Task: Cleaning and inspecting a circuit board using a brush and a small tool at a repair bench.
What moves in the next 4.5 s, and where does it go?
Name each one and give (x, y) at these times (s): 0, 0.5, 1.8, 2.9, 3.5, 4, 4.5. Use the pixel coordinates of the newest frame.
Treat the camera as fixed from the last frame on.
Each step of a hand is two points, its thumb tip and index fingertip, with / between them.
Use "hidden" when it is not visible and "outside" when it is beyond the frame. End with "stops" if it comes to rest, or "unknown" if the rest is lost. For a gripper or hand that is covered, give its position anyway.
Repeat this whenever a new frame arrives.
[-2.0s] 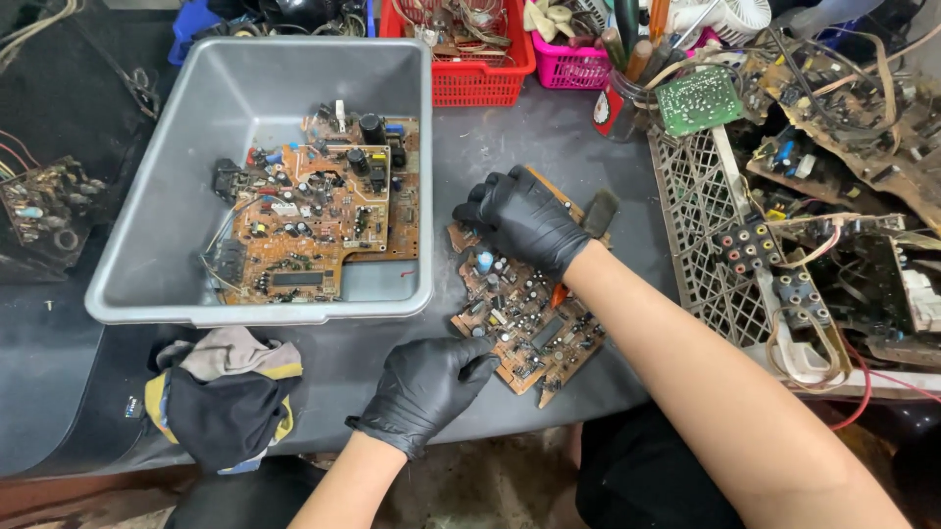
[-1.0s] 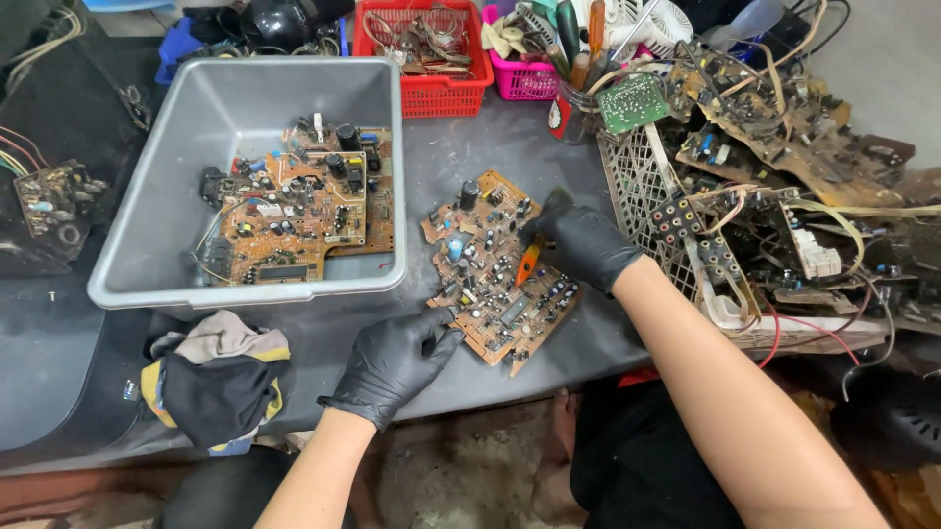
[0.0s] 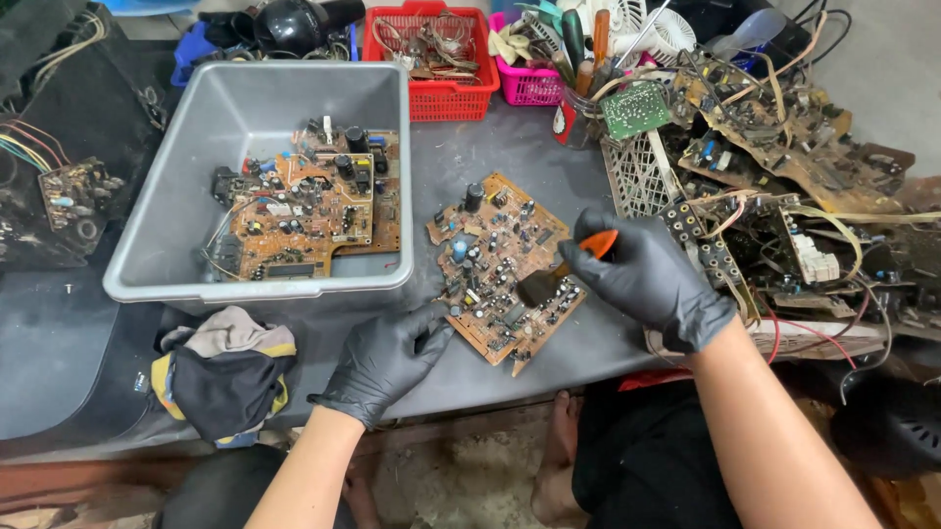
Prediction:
orange-handled brush: (569, 264) (514, 307) (548, 313) (568, 259) (571, 255) (576, 244) (562, 252)
left hand: (438, 327)/(440, 321) (447, 328)/(451, 313) (453, 328)/(456, 312) (455, 335)/(454, 322) (453, 335)/(456, 310) stops
right hand: (569, 252)/(574, 256) (513, 304)/(507, 305) (534, 294)/(534, 304) (565, 239)/(564, 248) (569, 233)/(565, 250) (577, 220)/(582, 221) (561, 226)/(560, 237)

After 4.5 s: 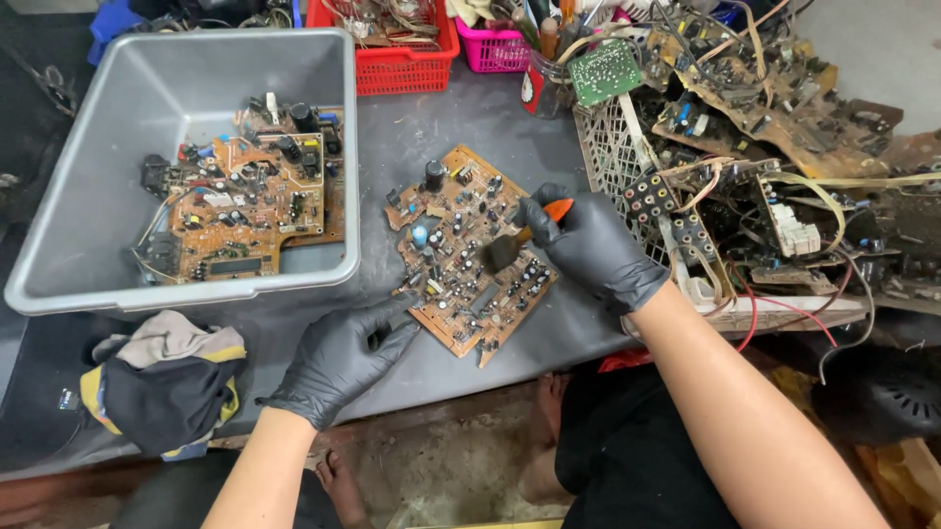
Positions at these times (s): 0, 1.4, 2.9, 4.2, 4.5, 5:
orange-handled brush: (526, 234) (511, 217) (513, 174) (508, 139) (518, 151) (522, 197)
right hand: (524, 205)/(525, 217) (515, 186)/(505, 197) (517, 151)/(515, 161) (508, 125)/(507, 126) (505, 138)/(510, 136) (524, 157)/(523, 192)

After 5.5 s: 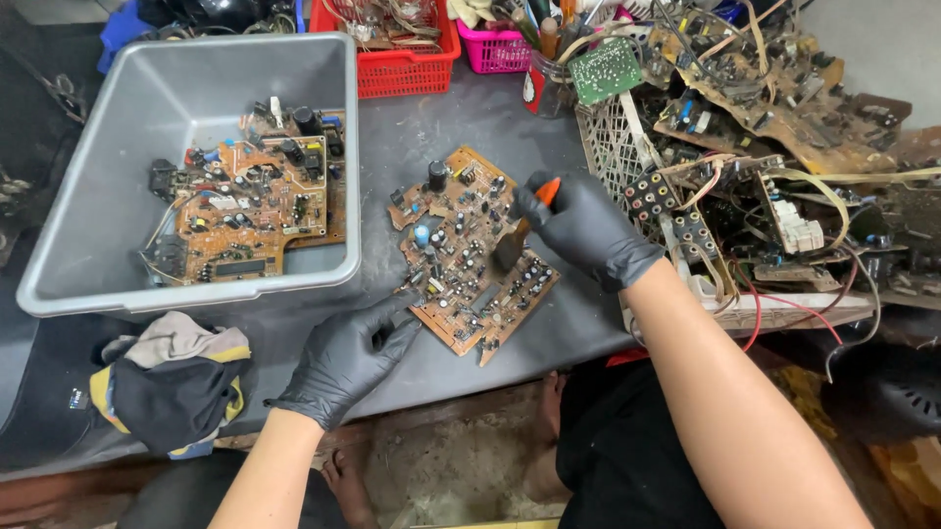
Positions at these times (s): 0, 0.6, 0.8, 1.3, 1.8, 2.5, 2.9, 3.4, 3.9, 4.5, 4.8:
orange-handled brush: (525, 225) (510, 241) (538, 196) (525, 218) (527, 207) (512, 234) (517, 215) (515, 222) (515, 218) (523, 198) (523, 189)
left hand: (409, 330)/(414, 296) (411, 330)/(414, 297) (411, 328)/(413, 297) (411, 311)/(417, 289) (407, 318)/(417, 294) (419, 318)/(419, 300) (422, 318)/(421, 298) (416, 319)/(421, 301) stops
right hand: (517, 192)/(523, 206) (499, 199)/(496, 220) (531, 170)/(537, 176) (514, 184)/(521, 213) (521, 174)/(524, 192) (506, 194)/(507, 224) (516, 177)/(519, 209) (506, 186)/(516, 210) (511, 185)/(515, 209) (527, 174)/(526, 181) (521, 169)/(520, 169)

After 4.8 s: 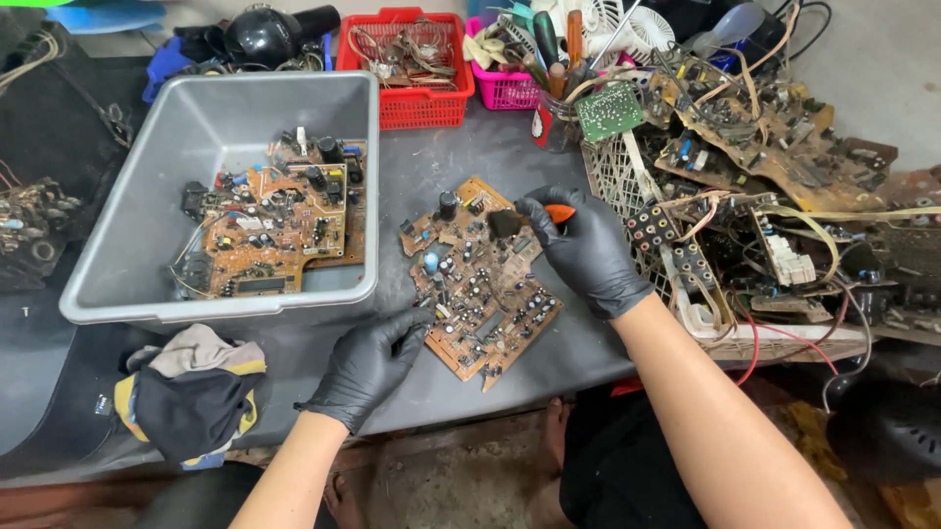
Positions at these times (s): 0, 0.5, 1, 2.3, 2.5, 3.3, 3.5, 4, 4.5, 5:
orange-handled brush: (529, 219) (544, 244) (532, 262) (518, 287) (518, 280) (539, 264) (531, 266) (547, 215) (542, 210) (549, 228)
left hand: (422, 334)/(429, 317) (421, 336)/(429, 317) (421, 336)/(428, 315) (419, 335)/(428, 314) (422, 336)/(429, 315) (422, 335)/(429, 315) (422, 337)/(428, 317) (423, 334)/(428, 315) (417, 339)/(420, 310) (413, 338)/(410, 322)
right hand: (527, 200)/(527, 200) (536, 219)/(547, 225) (515, 241)/(517, 253) (493, 256)/(508, 270) (494, 244)/(504, 266) (514, 229)/(533, 248) (509, 222)/(516, 249) (542, 193)/(546, 197) (543, 206)/(536, 199) (538, 238)/(528, 232)

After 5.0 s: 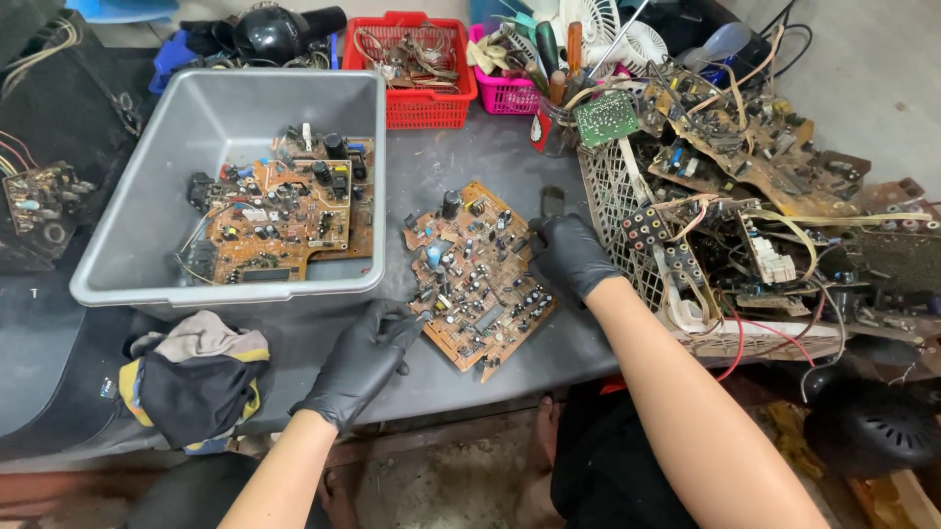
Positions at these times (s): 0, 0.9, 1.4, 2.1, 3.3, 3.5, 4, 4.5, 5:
brown circuit board: (479, 278) (484, 272) (483, 271) (473, 241) (507, 211) (511, 213) (513, 212) (510, 208) (516, 202)
left hand: (417, 329)/(414, 314) (421, 314)/(412, 296) (434, 315)/(429, 302) (423, 287)/(414, 265) (421, 299)/(417, 279) (428, 301)/(425, 283) (423, 297)/(422, 280) stops
right hand: (537, 239)/(527, 232) (541, 231)/(531, 239) (539, 227)/(535, 231) (536, 211)/(534, 208) (584, 184)/(573, 161) (553, 200)/(556, 170) (560, 194)/(555, 175) (566, 188)/(561, 169) (569, 187)/(568, 165)

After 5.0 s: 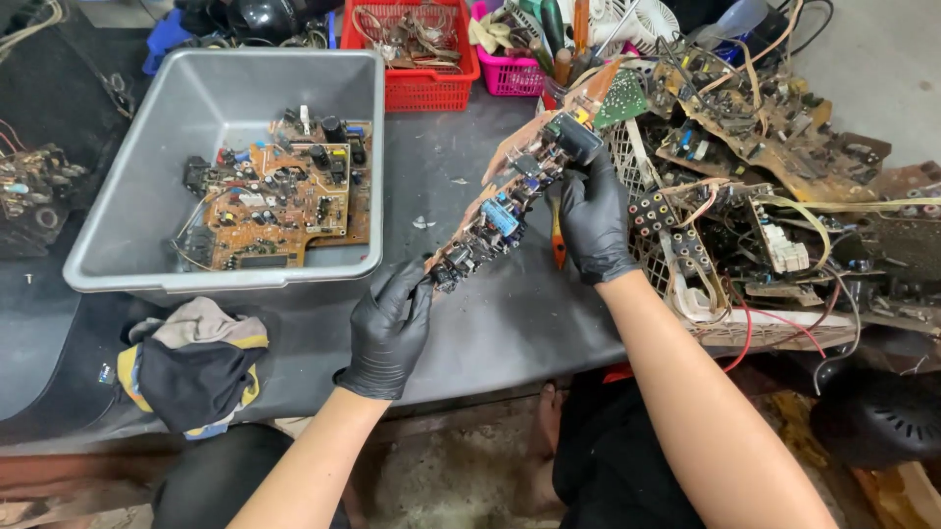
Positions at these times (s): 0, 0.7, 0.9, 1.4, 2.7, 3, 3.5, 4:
brown circuit board: (515, 187) (507, 194) (506, 200) (492, 232) (482, 264) (463, 267) (480, 268) (488, 267)
orange-handled brush: (556, 219) (556, 219) (556, 219) (556, 219) (556, 219) (579, 214) (579, 167) (487, 262)
left hand: (422, 281)/(420, 265) (417, 283)/(413, 268) (425, 277)/(420, 264) (432, 278)/(428, 276) (432, 289)/(418, 275) (404, 290)/(390, 278) (428, 301)/(420, 291) (410, 311)/(415, 307)
right hand: (570, 170)/(569, 148) (578, 183)/(576, 152) (574, 190)/(571, 156) (565, 200)/(557, 191) (563, 261)/(561, 244) (562, 254)/(561, 233) (556, 179)/(557, 168) (476, 278)/(462, 269)

